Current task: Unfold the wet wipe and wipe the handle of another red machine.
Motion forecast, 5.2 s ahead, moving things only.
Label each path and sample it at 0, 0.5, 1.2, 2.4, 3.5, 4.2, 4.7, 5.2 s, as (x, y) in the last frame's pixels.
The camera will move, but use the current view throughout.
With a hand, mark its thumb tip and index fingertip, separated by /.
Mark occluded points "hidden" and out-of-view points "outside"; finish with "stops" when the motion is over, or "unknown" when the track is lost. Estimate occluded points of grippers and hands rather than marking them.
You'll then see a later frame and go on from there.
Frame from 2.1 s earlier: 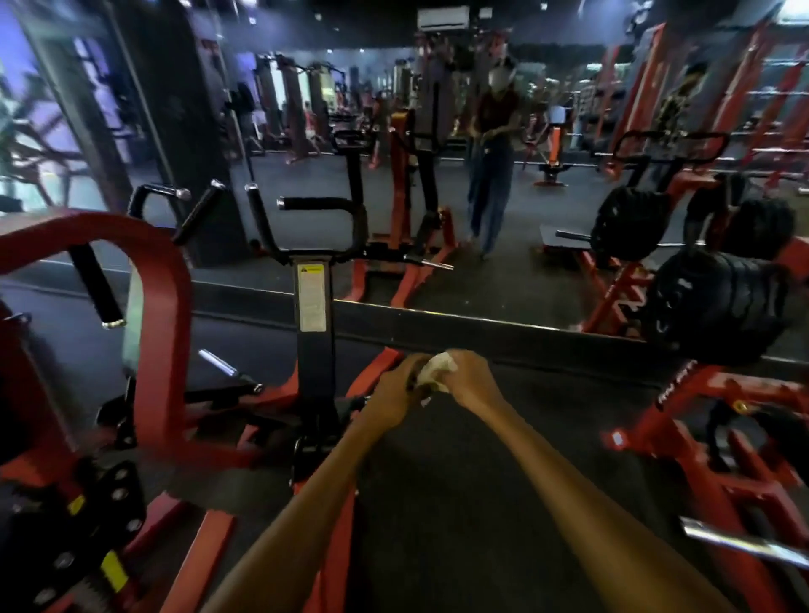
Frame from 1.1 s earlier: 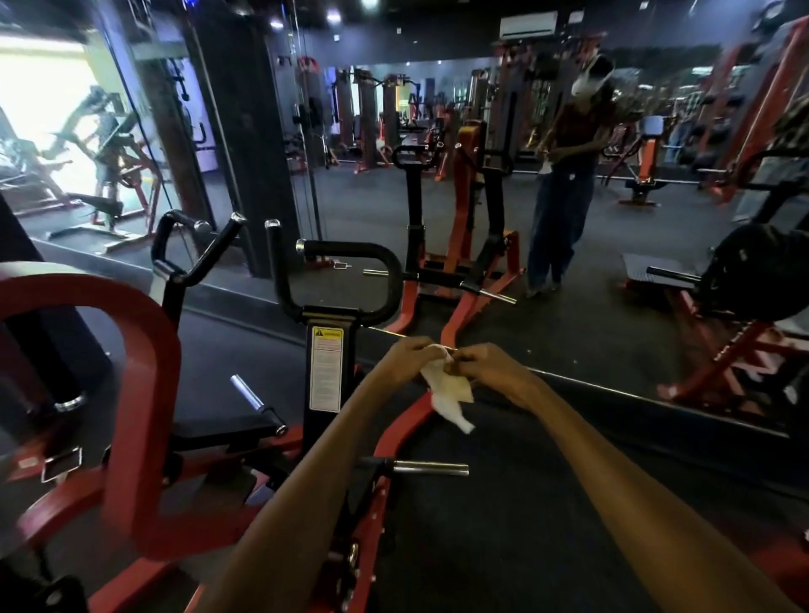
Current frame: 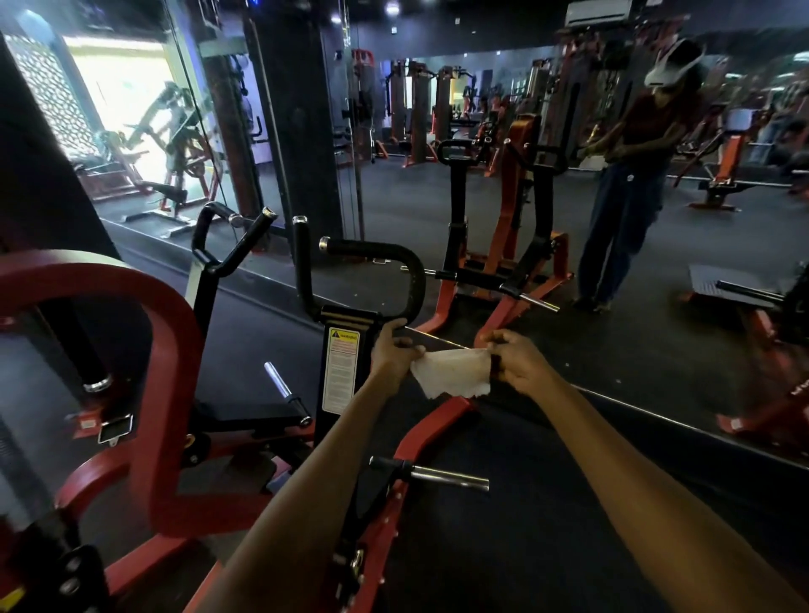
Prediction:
white wet wipe: (453, 373) (451, 362) (446, 360) (429, 366) (392, 257) (363, 253) (366, 257) (341, 240)
left hand: (420, 353)/(407, 324) (416, 353)/(417, 352) (424, 339)/(426, 334) (402, 366)/(398, 351) (357, 317)/(357, 311) stops
right hand: (487, 347)/(479, 341) (478, 340)/(473, 340) (446, 354)/(449, 336) (434, 364)/(431, 354) (396, 259)/(390, 248) (380, 261)/(364, 253) (378, 262)/(369, 260) (354, 241)/(345, 247)

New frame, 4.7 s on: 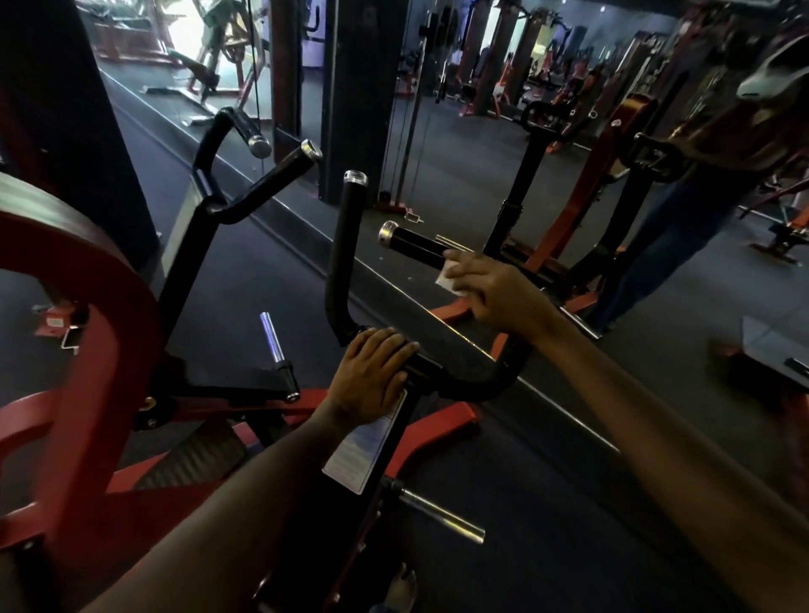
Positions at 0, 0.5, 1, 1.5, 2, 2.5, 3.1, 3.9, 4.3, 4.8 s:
white wet wipe: (450, 277) (413, 232) (447, 240) (488, 250) (533, 282) (536, 297) (513, 348) (550, 305) (497, 353) (536, 378)
right hand: (467, 290)/(454, 282) (434, 241)/(416, 243) (418, 230)/(406, 226) (511, 262)/(492, 247) (555, 290)/(536, 270) (541, 309)/(525, 295) (538, 386)/(518, 340) (551, 305)/(544, 292) (520, 366)/(504, 350) (542, 390)/(537, 372)

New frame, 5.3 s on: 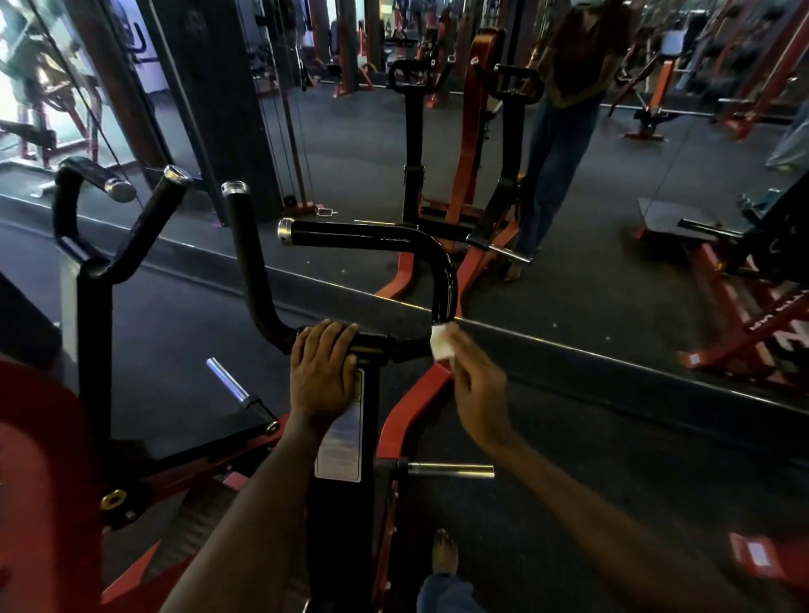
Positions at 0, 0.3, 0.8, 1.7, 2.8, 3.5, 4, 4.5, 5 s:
white wet wipe: (442, 341) (437, 310) (425, 331) (404, 369) (448, 262) (421, 325) (436, 303) (451, 280) (305, 238)
right hand: (456, 360)/(454, 325) (462, 330)/(441, 297) (410, 353)/(416, 344) (404, 381)/(401, 353) (450, 297)/(447, 252) (442, 342)/(417, 333) (401, 343)/(385, 330) (474, 296)/(447, 278) (343, 261)/(317, 260)

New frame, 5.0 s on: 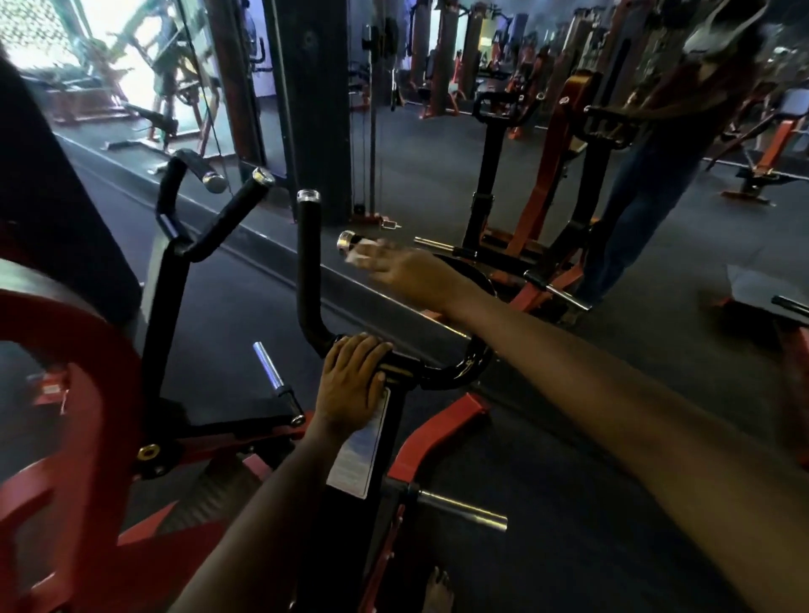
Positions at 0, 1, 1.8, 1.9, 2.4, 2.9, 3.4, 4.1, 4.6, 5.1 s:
white wet wipe: (360, 253) (456, 286) (482, 297) (484, 311) (425, 357) (295, 290) (297, 267) (299, 241) (289, 233) (279, 224)
left hand: (381, 361)/(386, 341) (379, 363)/(382, 343) (379, 365)/(384, 342) (381, 364)/(384, 342) (373, 384)/(374, 355) (144, 348)/(122, 307) (90, 303)/(32, 266) (85, 305)/(21, 265) (87, 306)/(29, 269) (88, 305)/(29, 269)
right hand: (391, 280)/(368, 275) (464, 269)/(453, 279) (507, 330)/(478, 298) (506, 353)/(476, 317) (441, 374)/(426, 347) (305, 285)/(288, 288) (307, 236)/(295, 214) (320, 287)/(317, 282) (311, 227)/(323, 210) (317, 254)/(304, 270)

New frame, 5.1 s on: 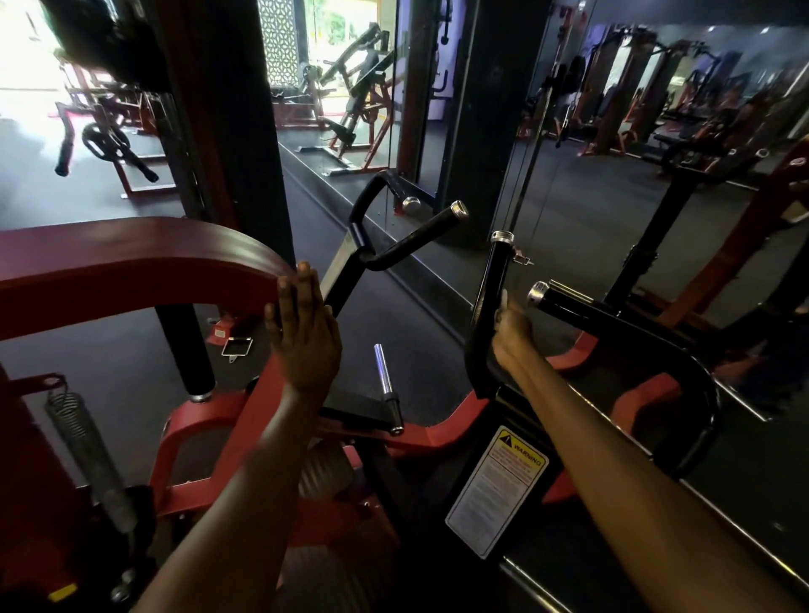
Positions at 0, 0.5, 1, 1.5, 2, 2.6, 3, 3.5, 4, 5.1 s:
white wet wipe: (473, 259) (467, 249) (466, 285) (477, 287) (488, 288) (501, 333) (491, 358) (477, 392) hidden (478, 279)
right hand: (497, 295)/(483, 308) (482, 263)/(469, 240) (472, 284)/(471, 281) (467, 338)/(460, 336) (512, 314)/(490, 283) (499, 324)/(488, 333) (483, 378)/(482, 384) (503, 422)/(481, 400) (474, 404)/(468, 407) (496, 275)/(481, 272)

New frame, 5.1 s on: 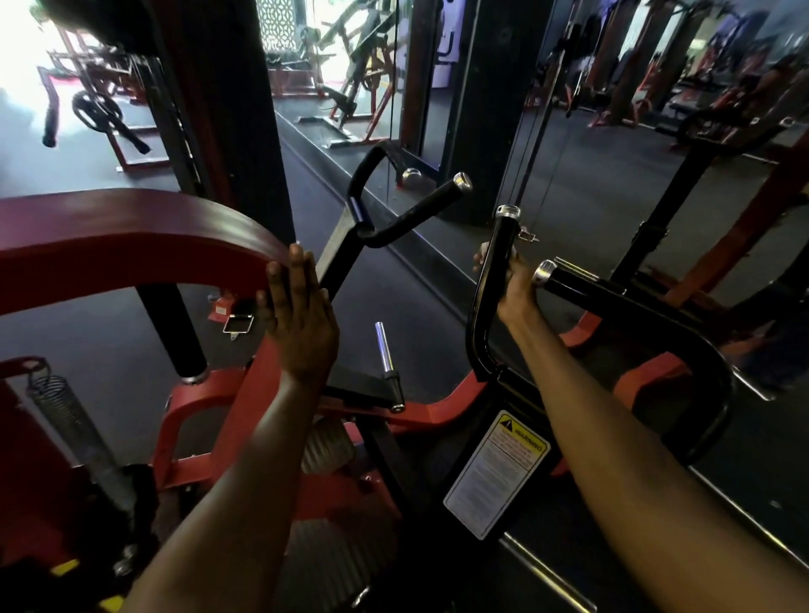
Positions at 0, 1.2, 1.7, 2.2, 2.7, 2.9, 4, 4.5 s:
white wet wipe: (482, 257) hidden (486, 360) (589, 423) (514, 382) (568, 415) (401, 358) (288, 494)
left hand: (315, 285)/(292, 251) (314, 286)/(293, 249) (316, 286)/(299, 250) (313, 287)/(297, 249) (317, 288)/(298, 251) (318, 290)/(299, 251) (317, 385)/(303, 372) outside
right hand: (500, 253)/(485, 250) (547, 384)/(528, 379) (506, 377)/(488, 350) (606, 459)/(593, 424) (535, 408)/(516, 373) (592, 457)/(569, 410) (408, 355)/(415, 358) (276, 502)/(300, 486)

